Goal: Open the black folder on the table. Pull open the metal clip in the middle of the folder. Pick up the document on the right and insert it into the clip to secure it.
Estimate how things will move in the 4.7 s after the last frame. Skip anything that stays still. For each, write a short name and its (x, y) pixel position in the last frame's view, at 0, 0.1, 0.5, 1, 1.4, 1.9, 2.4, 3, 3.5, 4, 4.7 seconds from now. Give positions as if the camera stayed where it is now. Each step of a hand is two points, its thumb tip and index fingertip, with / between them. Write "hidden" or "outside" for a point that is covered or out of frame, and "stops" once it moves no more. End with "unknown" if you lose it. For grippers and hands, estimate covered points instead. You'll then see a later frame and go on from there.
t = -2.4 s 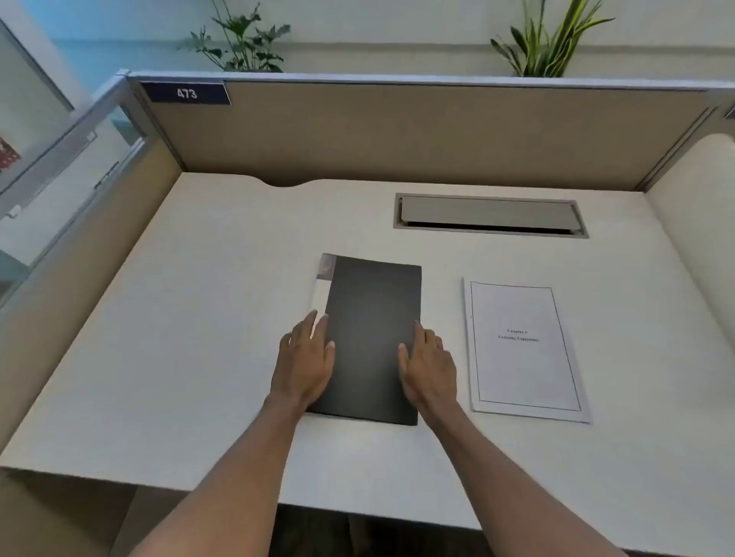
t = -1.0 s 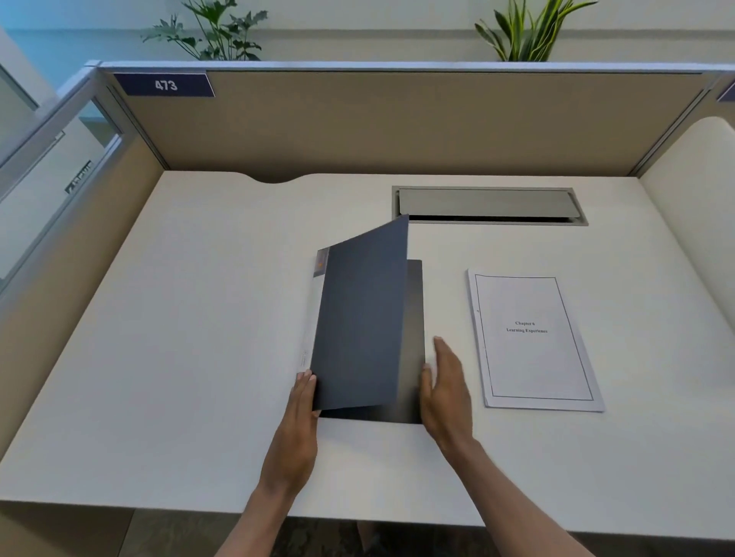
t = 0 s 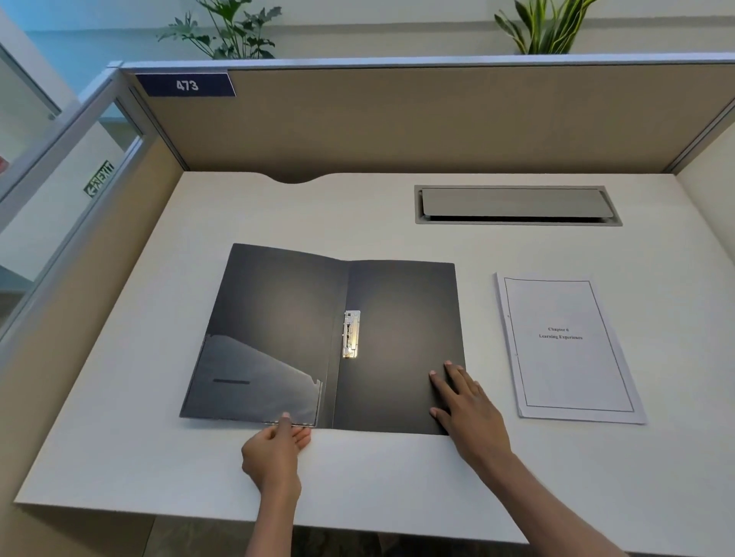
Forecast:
left hand: (287, 417)/(295, 427) (289, 417)/(294, 429) (306, 372)/(300, 367) (345, 327)/(324, 301) (350, 336)/(326, 301) (352, 334)/(325, 298) (339, 339)/(327, 297) (341, 342)/(328, 296) (340, 342)/(327, 294) (335, 339)/(326, 298) (413, 322)/(398, 301)
right hand: (433, 403)/(435, 366) (433, 403)/(435, 367) (400, 386)/(413, 356) (336, 344)/(372, 323) (344, 347)/(373, 321) (345, 345)/(373, 322) (338, 332)/(341, 322) (357, 296)/(349, 293) (355, 295)/(351, 294) (355, 293)/(353, 290) (437, 315)/(439, 301)

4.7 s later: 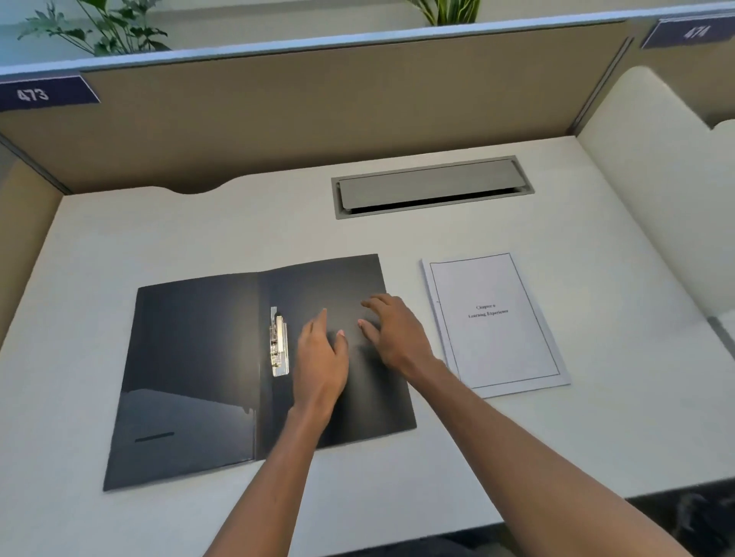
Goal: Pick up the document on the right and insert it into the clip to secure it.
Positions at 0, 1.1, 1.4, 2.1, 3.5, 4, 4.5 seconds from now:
white printed document: (493, 323) (496, 325) (499, 324) (487, 322) (347, 344) stops
left hand: (338, 330)/(321, 310) (469, 328)/(458, 339) (458, 327)/(459, 328) (440, 330)/(441, 324) (261, 340)/(264, 345) (265, 344)/(265, 334) (262, 347)/(269, 340)
right hand: (363, 319)/(365, 302) (530, 341)/(551, 325) (530, 341)/(551, 325) (532, 315)/(521, 317) (377, 336)/(372, 338) (373, 336)/(370, 338) (368, 338)/(367, 340)

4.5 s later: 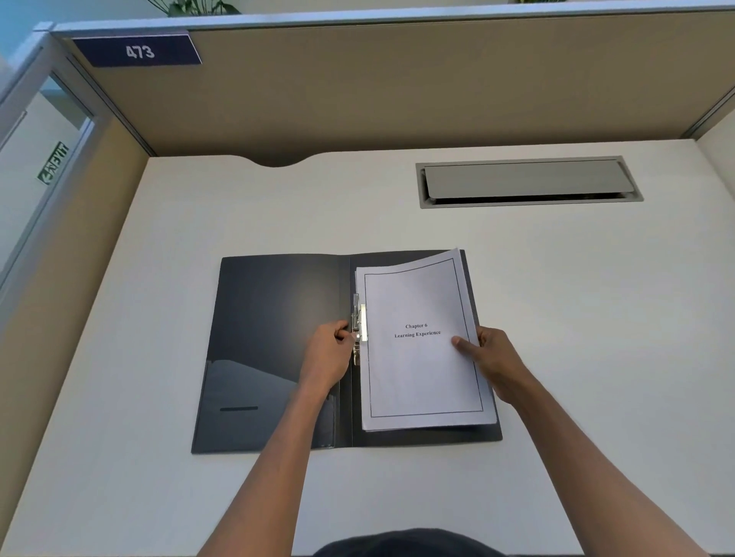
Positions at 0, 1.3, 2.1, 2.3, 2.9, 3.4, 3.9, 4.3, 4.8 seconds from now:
left hand: (345, 334)/(349, 327) (350, 269)/(362, 265) (361, 268)/(369, 261) (360, 270)/(368, 262) (360, 271)/(366, 265) (382, 268)/(398, 262) (381, 268)/(399, 262) (377, 255)/(386, 246) (337, 290)/(337, 272)
right hand: (454, 339)/(451, 340) (467, 343)/(469, 333) (488, 383)/(486, 364) (485, 403)/(487, 377) (490, 421)/(503, 398) (439, 447)/(433, 433) (438, 437)/(430, 427) (426, 399)/(429, 383) (382, 366)/(380, 309)

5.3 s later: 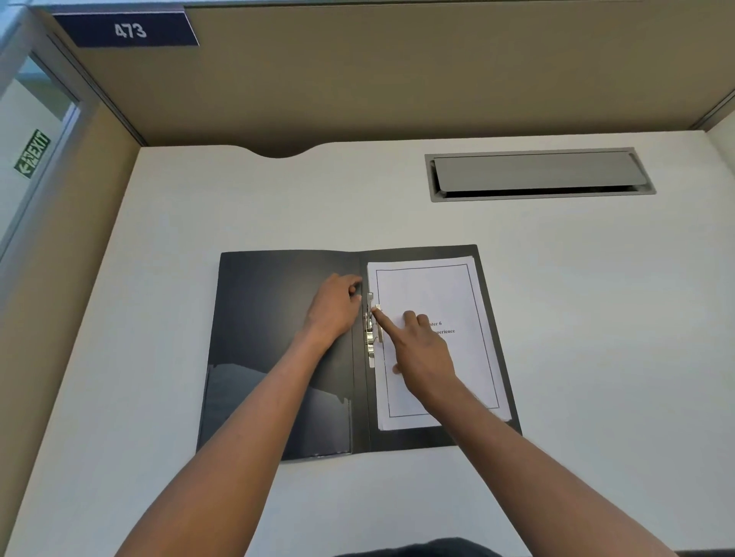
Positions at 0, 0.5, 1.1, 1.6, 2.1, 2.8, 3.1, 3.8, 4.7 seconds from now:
left hand: (354, 297)/(359, 283) (356, 353)/(361, 366) (379, 410)/(381, 424) (385, 406)/(385, 418) (351, 316)/(355, 295) (364, 301)/(369, 297) (370, 320)/(359, 330) (377, 357)/(362, 366) (377, 360)/(363, 368)
right hand: (405, 363)/(380, 305) (403, 365)/(382, 301) (483, 344)/(490, 337) (390, 350)/(408, 289) (391, 369)/(377, 308) (391, 371)/(385, 331) stops

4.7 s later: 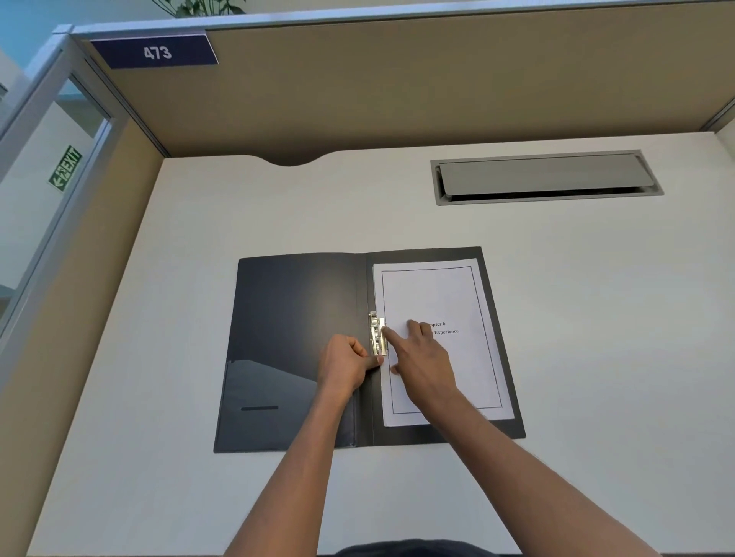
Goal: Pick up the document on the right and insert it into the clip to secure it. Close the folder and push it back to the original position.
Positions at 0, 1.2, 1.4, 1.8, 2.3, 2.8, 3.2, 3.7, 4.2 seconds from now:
black folder: (365, 347) (364, 350) (414, 355) (461, 348) (462, 347) (447, 345) stops
left hand: (383, 357)/(369, 364) (239, 285)/(242, 297) (338, 259)/(346, 277) (493, 272)/(478, 285) (478, 320)/(470, 291) (431, 356)/(399, 319) (424, 360)/(395, 320) (404, 346)/(362, 328) (406, 348)/(382, 327)
right hand: (395, 367)/(388, 327) (402, 371)/(422, 333) (412, 369)/(421, 334) (528, 306)/(495, 301) (490, 360)/(521, 319) (484, 373)/(501, 335) stops

